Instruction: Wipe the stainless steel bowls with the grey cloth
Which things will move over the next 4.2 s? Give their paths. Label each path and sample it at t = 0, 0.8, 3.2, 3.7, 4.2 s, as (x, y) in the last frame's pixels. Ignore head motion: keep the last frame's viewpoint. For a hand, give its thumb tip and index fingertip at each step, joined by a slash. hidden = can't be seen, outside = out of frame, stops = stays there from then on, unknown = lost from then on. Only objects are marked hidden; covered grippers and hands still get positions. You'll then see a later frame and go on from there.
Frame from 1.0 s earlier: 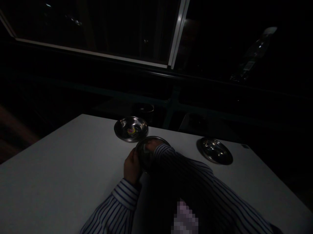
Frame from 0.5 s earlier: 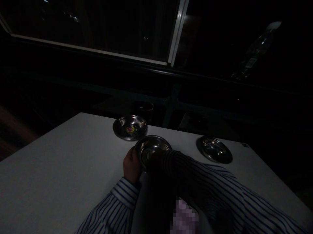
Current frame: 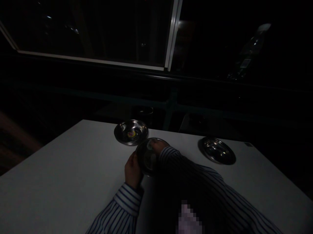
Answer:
stainless steel bowl: (153, 157) (153, 157) (157, 158) (159, 157) (160, 157)
grey cloth: (150, 148) (149, 138) hidden (160, 129) (161, 145)
left hand: (137, 154)/(140, 149) (140, 152)/(145, 150) (139, 154)/(146, 151) (142, 151)/(148, 150) (143, 151)/(148, 148)

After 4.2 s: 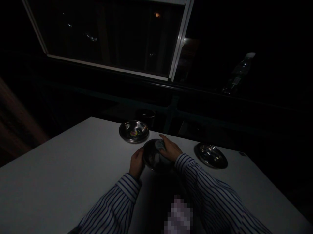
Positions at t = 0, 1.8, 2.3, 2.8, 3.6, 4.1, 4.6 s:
grey cloth: (160, 145) (149, 154) (148, 152) (147, 151) (144, 154) hidden hidden
right hand: (161, 150)/(160, 136) (149, 149)/(150, 148) unknown

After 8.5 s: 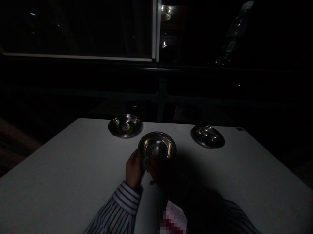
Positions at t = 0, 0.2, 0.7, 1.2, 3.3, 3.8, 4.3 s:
right hand: (147, 165)/(145, 162) (150, 166)/(148, 162) (149, 166)/(148, 162) (147, 166)/(145, 163) (150, 168)/(147, 161) (155, 168)/(150, 162) (156, 170)/(154, 161)

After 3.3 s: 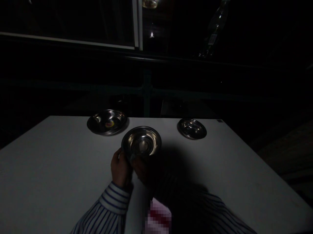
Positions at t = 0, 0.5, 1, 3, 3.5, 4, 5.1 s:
right hand: (136, 164)/(133, 158) (142, 164)/(136, 158) (143, 165)/(140, 157) unknown

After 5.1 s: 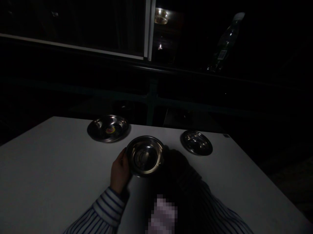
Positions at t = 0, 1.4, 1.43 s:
right hand: (160, 158)/(160, 151) (144, 139)/(137, 138) (146, 139)/(140, 137)

